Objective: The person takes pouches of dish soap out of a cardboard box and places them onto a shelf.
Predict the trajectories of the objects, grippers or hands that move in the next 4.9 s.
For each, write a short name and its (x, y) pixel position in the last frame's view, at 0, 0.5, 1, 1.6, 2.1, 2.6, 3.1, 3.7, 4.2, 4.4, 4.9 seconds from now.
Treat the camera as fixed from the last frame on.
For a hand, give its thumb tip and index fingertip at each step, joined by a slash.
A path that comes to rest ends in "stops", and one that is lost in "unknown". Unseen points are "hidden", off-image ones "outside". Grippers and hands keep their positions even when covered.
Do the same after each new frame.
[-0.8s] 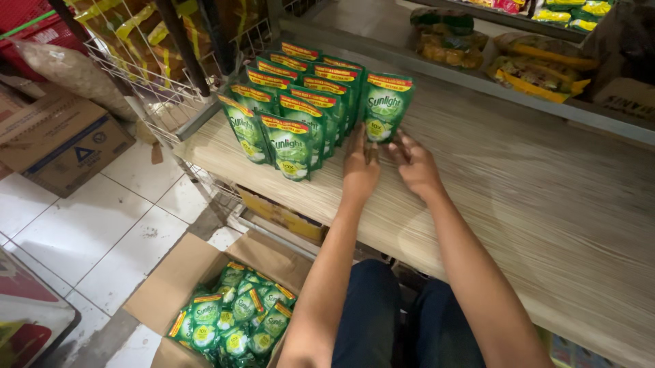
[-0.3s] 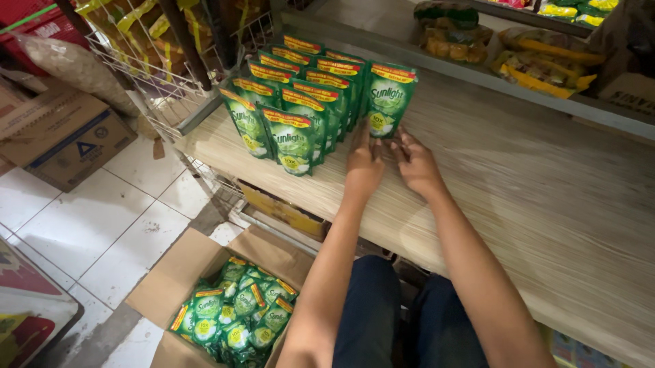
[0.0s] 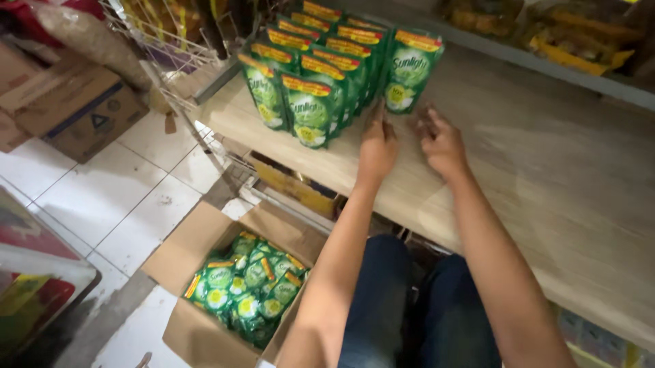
green Sunlight dish soap pouch: (409, 71) (430, 91) (444, 263) (476, 304) (466, 323) (426, 325) (401, 309) (423, 285) (428, 241) (428, 226) (446, 104)
left hand: (386, 123)/(382, 99) (390, 132)/(388, 114) (426, 224)/(430, 205) (457, 279)/(460, 272) (450, 289)/(454, 280) (412, 301)/(415, 291) (394, 296)/(390, 286) (397, 286)/(410, 283) (395, 243)/(397, 232) (397, 222)/(398, 215) (403, 107)/(405, 92)
right hand: (418, 124)/(427, 106) (426, 126)/(431, 124) (465, 234)/(459, 225) (481, 281)/(490, 278) (470, 293)/(474, 282) (434, 298)/(432, 288) (418, 290)/(420, 283) (431, 259)/(390, 270) (442, 240)/(435, 222) (446, 227)/(439, 229) (467, 111)/(466, 123)

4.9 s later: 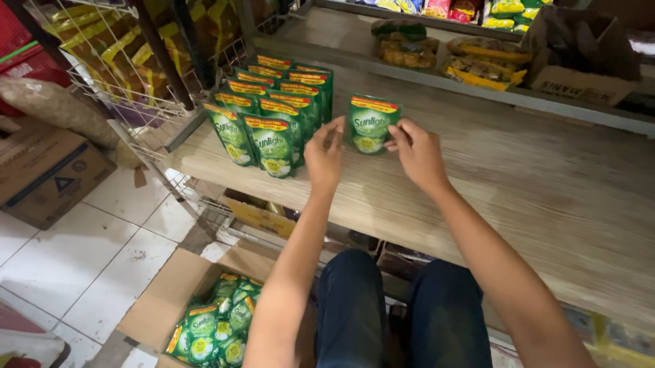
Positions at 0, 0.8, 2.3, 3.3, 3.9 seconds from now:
green Sunlight dish soap pouch: (372, 124) (357, 110) (350, 103) (348, 104) (328, 127)
left hand: (341, 131)/(341, 119) (352, 143)/(337, 120) (349, 146)/(330, 125) (346, 146)/(332, 123) (255, 270)/(260, 262)
right hand: (391, 128)/(393, 138) (368, 119)/(370, 122) (362, 131)/(364, 118) (361, 129)/(359, 125) (297, 214)/(293, 209)

